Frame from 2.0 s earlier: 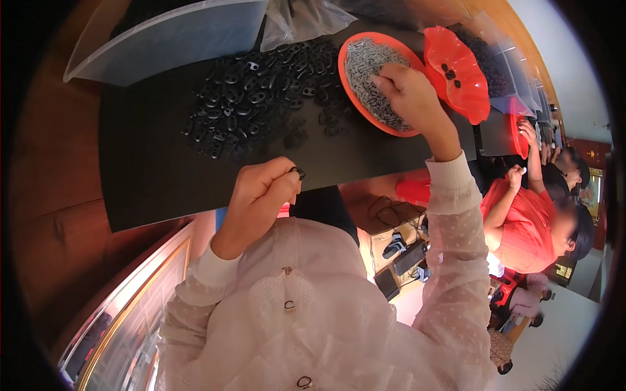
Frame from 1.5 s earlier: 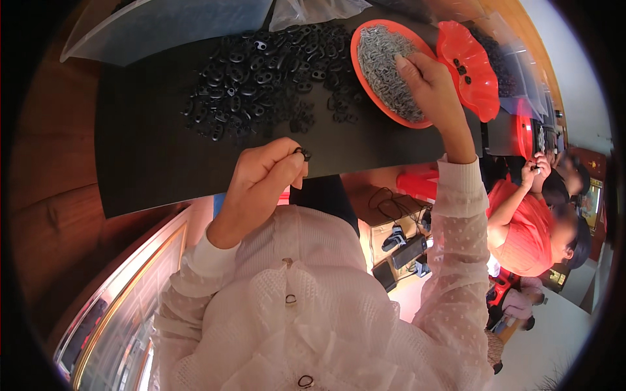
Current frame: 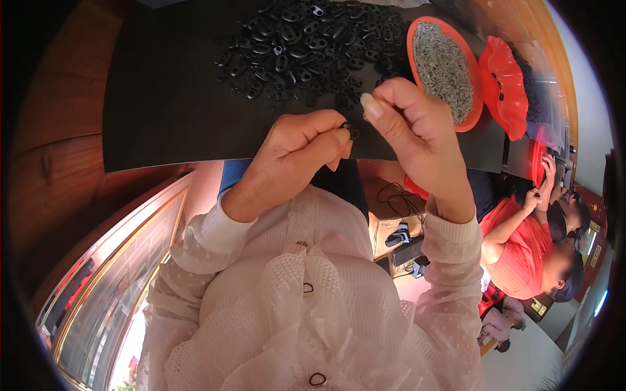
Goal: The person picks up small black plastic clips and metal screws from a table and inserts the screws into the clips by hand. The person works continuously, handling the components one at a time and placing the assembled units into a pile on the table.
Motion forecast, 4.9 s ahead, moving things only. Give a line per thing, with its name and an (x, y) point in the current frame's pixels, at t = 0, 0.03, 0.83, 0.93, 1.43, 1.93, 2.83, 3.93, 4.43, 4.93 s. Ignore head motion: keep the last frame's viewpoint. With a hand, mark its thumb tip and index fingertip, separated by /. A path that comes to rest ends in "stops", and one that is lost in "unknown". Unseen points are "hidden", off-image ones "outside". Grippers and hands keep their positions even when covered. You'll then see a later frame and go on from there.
small silver screw-like spring: (365, 116) (363, 118) (357, 126) (355, 128) hidden hidden (358, 139) (353, 130) (354, 136) (358, 141)
black oval plastic clip shell: hidden hidden hidden hidden hidden hidden (371, 69) (368, 92) (371, 126) (370, 136)
left hand: (344, 135)/(342, 153) (343, 135)/(344, 153) (342, 135)/(341, 153) (343, 136)/(342, 154) (344, 140)/(328, 154) (346, 145)/(329, 157) (340, 147)/(332, 160) (334, 139)/(337, 157) (339, 142)/(338, 157) (342, 145)/(341, 160)
right hand: (365, 105)/(377, 113) (364, 106)/(376, 114) (361, 119)/(366, 121) (360, 121)/(366, 122) (353, 125)/(365, 130) (356, 137)/(364, 138) (387, 81)/(381, 70) (371, 89)/(377, 97) (372, 110)/(381, 136) (367, 122)/(385, 142)

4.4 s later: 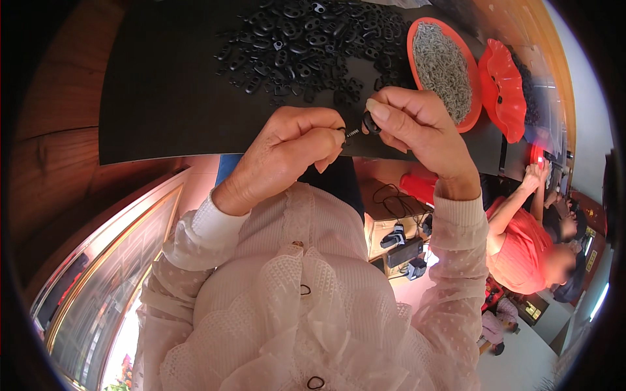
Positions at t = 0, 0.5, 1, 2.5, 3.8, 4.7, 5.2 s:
small black plastic clip insert: (342, 136) (347, 137) (337, 136) (346, 130) (347, 128) (348, 143) (346, 149)
black oval plastic clip shell: (371, 123) (369, 133) hidden (356, 131) (354, 128) (351, 146) (349, 151)
left hand: (338, 138)/(336, 154) (340, 142)/(340, 157) (331, 133)/(337, 139) (342, 136)/(337, 157) (338, 128)/(339, 150) (344, 133)/(338, 153) (338, 134)/(327, 154)
right hand: (371, 107)/(380, 133) (367, 119)/(383, 140) (371, 131)/(368, 149) (358, 117)/(374, 136) (340, 148)/(371, 131) (334, 153)/(367, 144) (331, 166)/(362, 144)

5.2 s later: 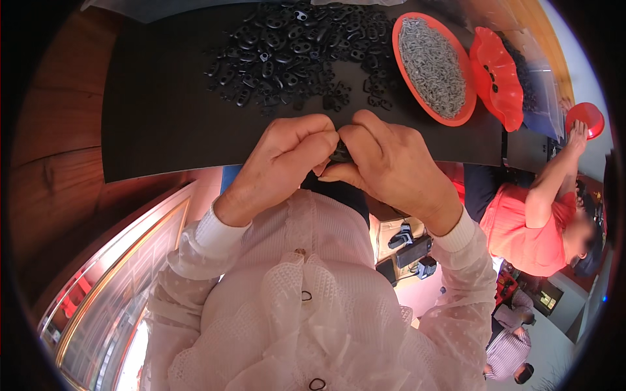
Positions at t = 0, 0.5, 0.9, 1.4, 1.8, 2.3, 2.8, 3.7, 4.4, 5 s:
small black plastic clip insert: (338, 152) (338, 149) (337, 151) (330, 142) (334, 140) (332, 143) (333, 140) (328, 154) hidden hidden
black oval plastic clip shell: (341, 154) (341, 152) (340, 154) (330, 146) (332, 145) (332, 147) (332, 145) (328, 157) hidden hidden
left hand: (328, 139)/(319, 159) (327, 136)/(317, 160) (329, 139)/(319, 163) (318, 132)/(318, 153) (323, 132)/(323, 152) (323, 137)/(323, 159) (324, 135)/(325, 155) (319, 144)/(308, 168) (290, 139)/(296, 150) (253, 124)/(262, 107)
right hand: (325, 171)/(354, 146) (322, 172)/(356, 144) (320, 172)/(355, 149) (323, 166)/(343, 147) (341, 157)/(348, 165) (342, 160)/(340, 165) (341, 158)/(337, 161) (316, 173)/(349, 152) (304, 178)/(323, 160) (293, 155)/(316, 139)

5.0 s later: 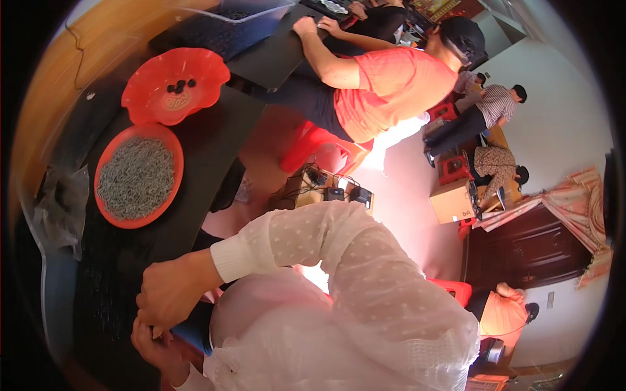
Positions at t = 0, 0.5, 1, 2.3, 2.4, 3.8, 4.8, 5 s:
black oval plastic clip shell: hidden hidden hidden (172, 290) (174, 288) (169, 86) stops
left hand: (151, 326)/(142, 315) (140, 326)/(142, 315) (141, 315)/(152, 317) (141, 311)/(153, 309) (142, 308)/(156, 307) (152, 311)/(166, 313) (154, 311)/(169, 316) (155, 311)/(170, 315)
right hand: (161, 334)/(160, 309) (156, 331)/(158, 314) (147, 316)/(157, 310) (148, 309)/(159, 304) (148, 309)/(161, 303) (157, 93)/(164, 77) (131, 243)/(127, 241) (134, 250)/(130, 245)

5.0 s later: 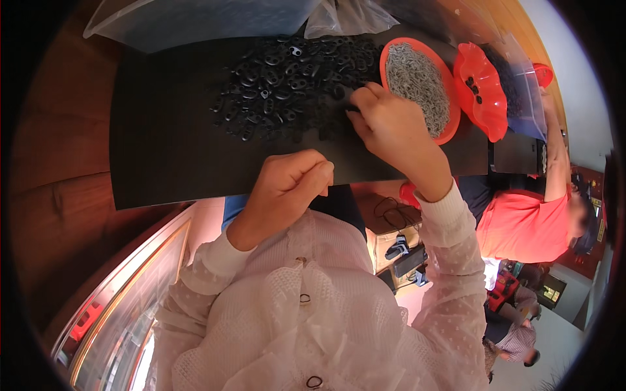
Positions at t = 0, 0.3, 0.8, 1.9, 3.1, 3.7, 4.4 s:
small black plastic clip insert: hidden hidden (336, 123) hidden (318, 167) stops
left hand: (323, 167)/(324, 187) (324, 167)/(323, 187) (323, 168)/(322, 188) (272, 134)/(289, 150) (312, 169)/(317, 177) stops
right hand: (359, 111)/(365, 106) (347, 100)/(346, 89) (348, 132)/(349, 123) (295, 176)/(309, 159) (426, 102)/(429, 95) (416, 96)/(424, 98) (424, 85)/(426, 92)

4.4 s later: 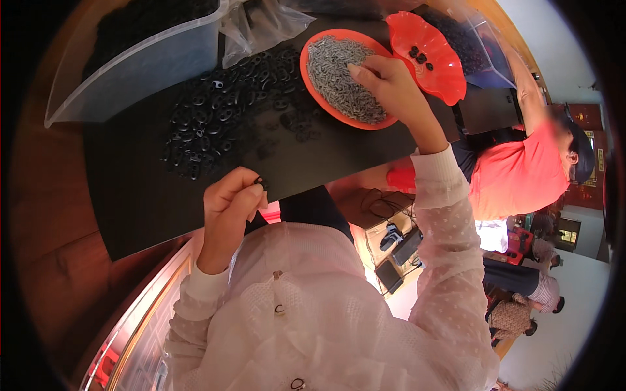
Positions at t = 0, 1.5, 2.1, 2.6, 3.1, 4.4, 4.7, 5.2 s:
small black plastic clip insert: (261, 183) (252, 174) (255, 186) (261, 181) (268, 182) stops
left hand: (254, 185)/(263, 194) (251, 178)/(261, 180) (247, 184)/(260, 182) (256, 182)/(267, 188) (266, 188)/(272, 196) stops
right hand: (354, 71)/(362, 77) (253, 161)/(268, 168) (259, 176)/(269, 172) (273, 173)/(280, 172) (277, 178)/(280, 176) (293, 119)/(296, 111) (296, 120)/(289, 107) (291, 124)/(293, 114)

